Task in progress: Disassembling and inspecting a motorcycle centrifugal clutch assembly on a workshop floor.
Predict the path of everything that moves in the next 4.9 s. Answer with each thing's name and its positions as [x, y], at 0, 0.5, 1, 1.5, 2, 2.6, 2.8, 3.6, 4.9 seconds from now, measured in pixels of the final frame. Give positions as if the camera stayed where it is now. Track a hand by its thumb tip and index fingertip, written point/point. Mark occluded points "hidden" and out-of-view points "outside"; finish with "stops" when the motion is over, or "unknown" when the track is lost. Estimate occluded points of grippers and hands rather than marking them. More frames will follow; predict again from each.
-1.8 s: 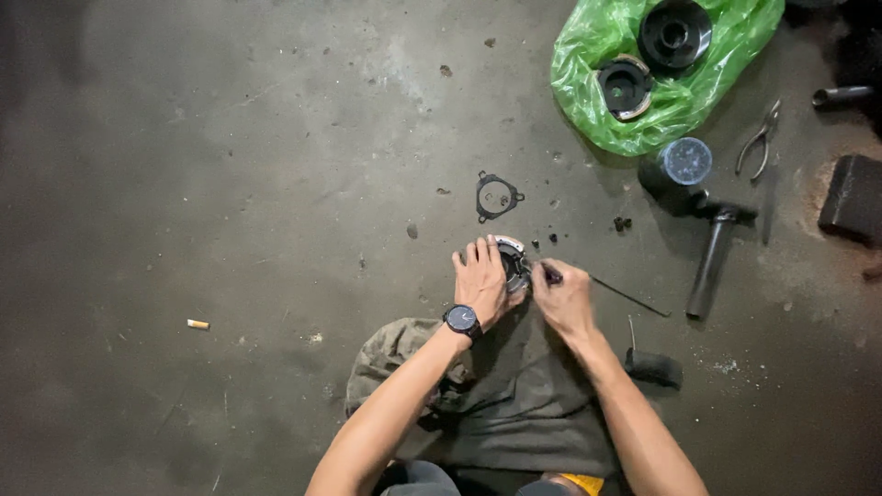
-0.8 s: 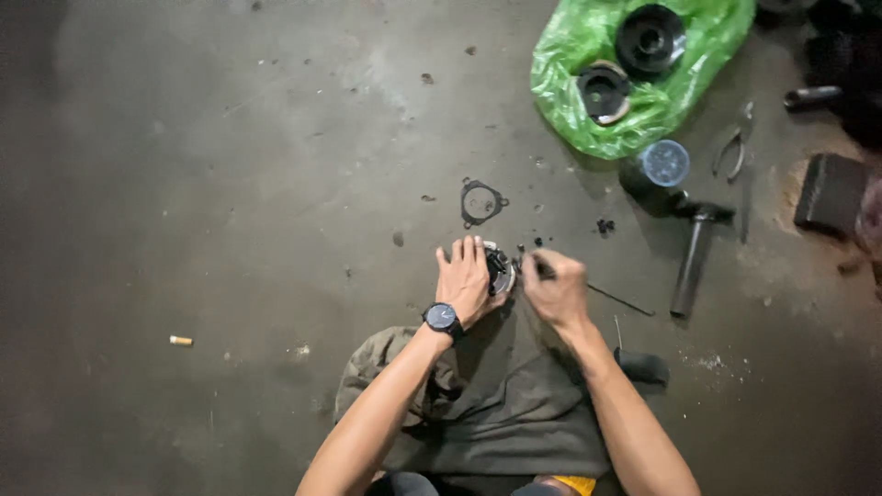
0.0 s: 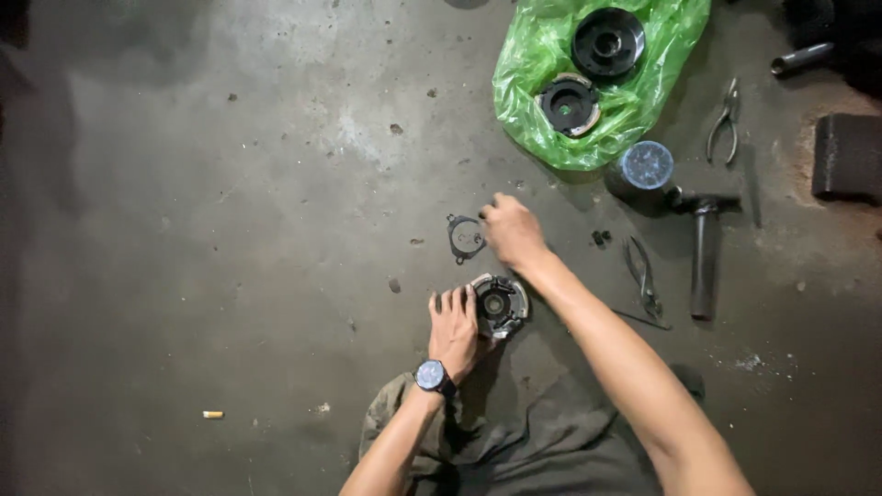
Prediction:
black three-eared retaining ring plate: [466, 237] [468, 241] [527, 267] [496, 315] [495, 308] stops
left hand: [487, 331]/[468, 284] [495, 342]/[468, 287] [474, 315]/[458, 292] [466, 314]/[459, 311] [469, 315]/[461, 315] [469, 313]/[459, 317] [468, 312]/[462, 319] [470, 313]/[459, 320] [464, 313]/[454, 319]
right hand: [485, 223]/[487, 217] [482, 228]/[490, 218] [549, 270]/[564, 263] [520, 317]/[531, 307] [517, 299]/[530, 290] [515, 297]/[527, 292] [515, 296]/[526, 292] [515, 296]/[525, 291] [520, 321]/[522, 334]

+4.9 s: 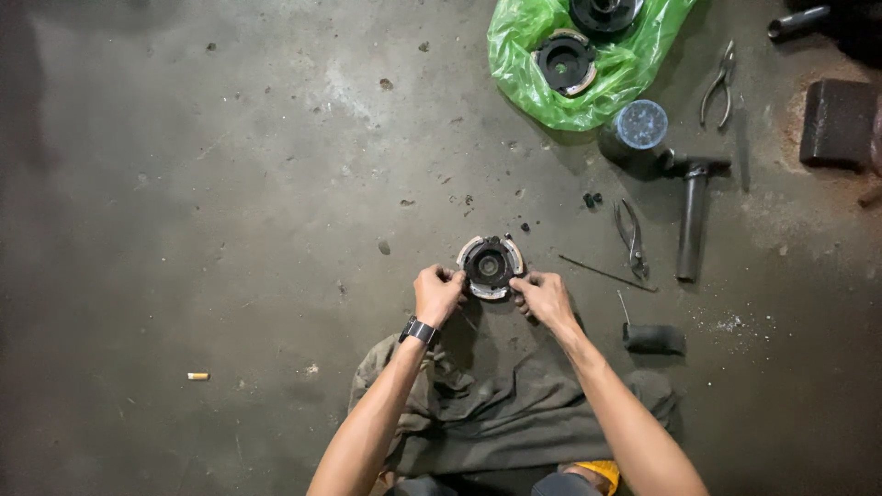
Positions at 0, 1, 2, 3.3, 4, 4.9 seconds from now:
slip-joint pliers: [631, 240] [631, 240] [613, 241] [596, 243] [650, 249] [512, 244]
left hand: [459, 272]/[449, 279] [463, 274]/[454, 284] [472, 247]/[460, 241] [453, 215]/[450, 211] [454, 200]/[452, 191] [483, 218]/[481, 213]
right hand: [515, 280]/[517, 293] [512, 282]/[516, 286] [608, 238]/[609, 233] [596, 238]/[600, 231] [620, 250]/[604, 241] [500, 245]/[510, 254]

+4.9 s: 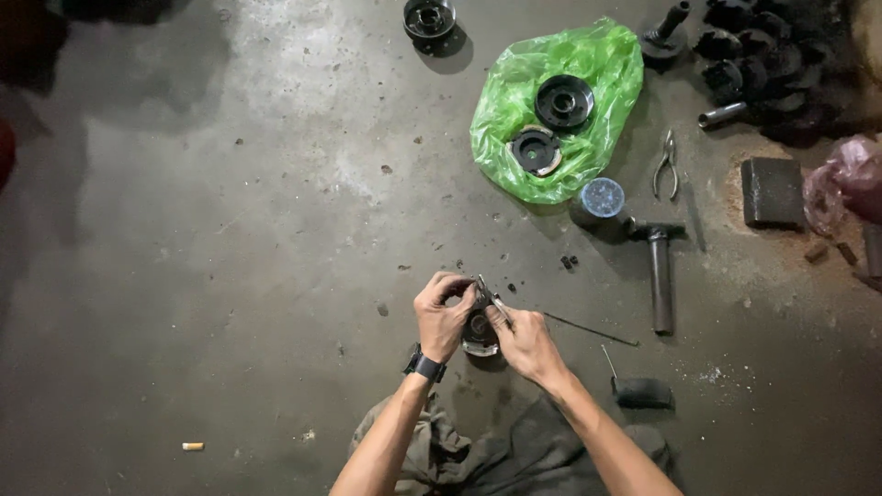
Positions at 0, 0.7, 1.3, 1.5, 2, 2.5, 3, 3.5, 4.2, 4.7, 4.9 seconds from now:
centrifugal clutch shoe assembly: [480, 328] [480, 328] [480, 328] [480, 328] [480, 328] [480, 328] [485, 328] [496, 322] [490, 329] stops
slip-joint pliers: [496, 304] [492, 300] [489, 302] [489, 300] [492, 305] [559, 336] [516, 370] [509, 360] [511, 372] stops
left hand: [471, 285]/[469, 281] [476, 289]/[470, 283] [475, 290]/[470, 281] [476, 291]/[468, 282] [475, 294]/[468, 284] [440, 317]/[434, 293] [485, 360]/[474, 288] [482, 358]/[495, 284] [432, 300]/[424, 296] [493, 371]/[504, 363] [492, 386]/[513, 378]
right hand: [487, 308]/[496, 317] [494, 305]/[494, 303] [488, 309]/[491, 310] [490, 308]/[494, 309] [494, 311]/[500, 330] [548, 344]/[548, 350] [516, 380]/[521, 384] [504, 369]/[508, 371] [504, 374]/[514, 390] [509, 381]/[513, 390] [507, 384]/[507, 389]

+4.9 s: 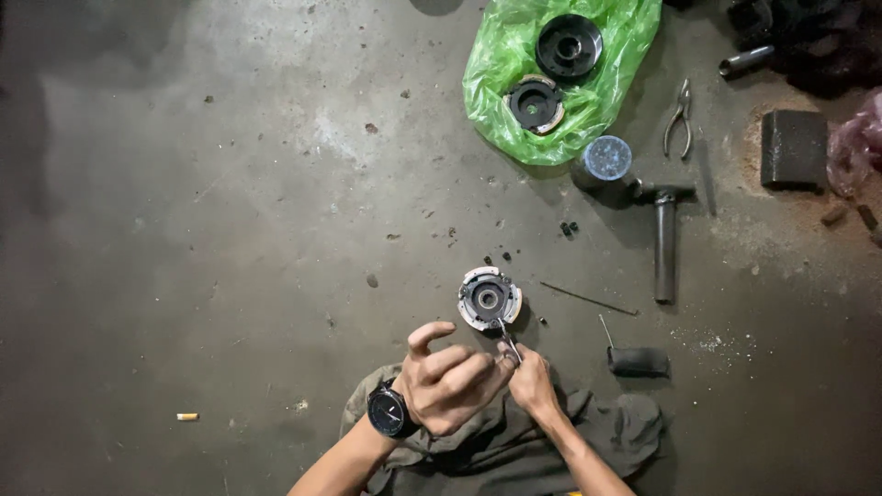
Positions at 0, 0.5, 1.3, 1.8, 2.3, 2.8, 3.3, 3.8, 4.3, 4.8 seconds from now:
left hand: [485, 372]/[508, 366] [473, 307]/[485, 304] [482, 312]/[481, 302] [486, 318]/[482, 309] stops

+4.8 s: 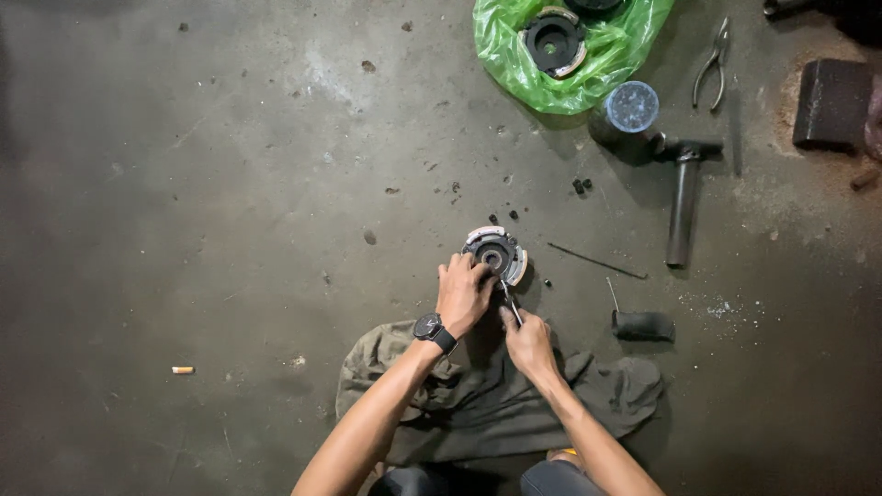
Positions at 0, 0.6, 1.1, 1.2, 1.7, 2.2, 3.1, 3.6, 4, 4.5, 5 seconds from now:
slip-joint pliers: [513, 306] [511, 305] [538, 315] [538, 310] [539, 305] [537, 301] [531, 297] [547, 276] [555, 288] [578, 262] [538, 269]
left hand: [493, 282]/[489, 273] [492, 296]/[493, 273] [492, 302]/[497, 285] [488, 307]/[497, 283] [488, 305]/[506, 282] [491, 301]/[508, 283] [491, 303]/[507, 285] [465, 295]/[478, 275] [482, 283]/[450, 239] [479, 278]/[482, 209] [452, 188]/[459, 184]
right hand: [505, 309]/[511, 324] [505, 308]/[512, 322] [541, 305]/[537, 312] [538, 298]/[535, 310] [535, 287]/[534, 302] [534, 287]/[537, 299] [535, 289]/[544, 288] [549, 286]/[551, 281] [549, 288]/[550, 282] [556, 271]/[553, 269] [538, 275]/[519, 267]

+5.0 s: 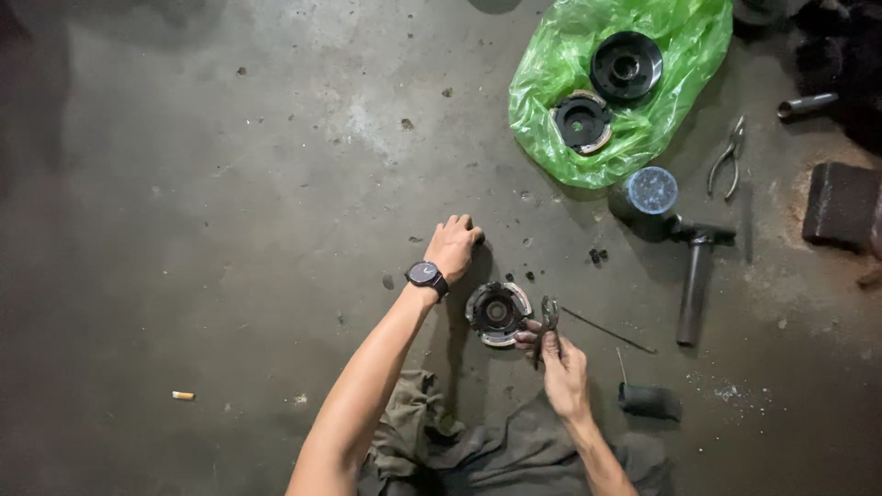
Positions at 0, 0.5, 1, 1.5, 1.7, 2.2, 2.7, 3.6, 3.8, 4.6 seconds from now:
centrifugal clutch shoe assembly: [498, 313] [498, 313] [498, 313] [498, 313] [498, 313] [498, 313] [498, 313] [518, 323] [521, 324] [514, 312]
slip-joint pliers: [549, 328] [527, 288] [505, 284] [503, 283] [501, 286] [502, 281] [527, 286] [537, 360] [534, 359] [529, 357]
black three-eared retaining ring plate: [498, 311] [498, 311] [498, 311] [498, 311] [498, 311] [498, 311] [498, 311] [513, 323] [516, 324] [513, 312]
left hand: [470, 242]/[477, 238] [481, 249]/[482, 237] [477, 264]/[479, 259] [480, 268]/[482, 265] [484, 271]/[482, 266] [489, 274]/[482, 266] [458, 280]/[460, 269] [505, 358]/[518, 275] [501, 361]/[524, 278] [446, 284]/[437, 278]
right hand: [549, 334]/[530, 325] [528, 292]/[523, 308] [506, 288]/[514, 301] [506, 289]/[516, 308] [500, 293]/[509, 313] [505, 287]/[511, 299] [529, 295]/[519, 296] [535, 371]/[541, 370] [526, 372]/[538, 371] [520, 362]/[527, 373]

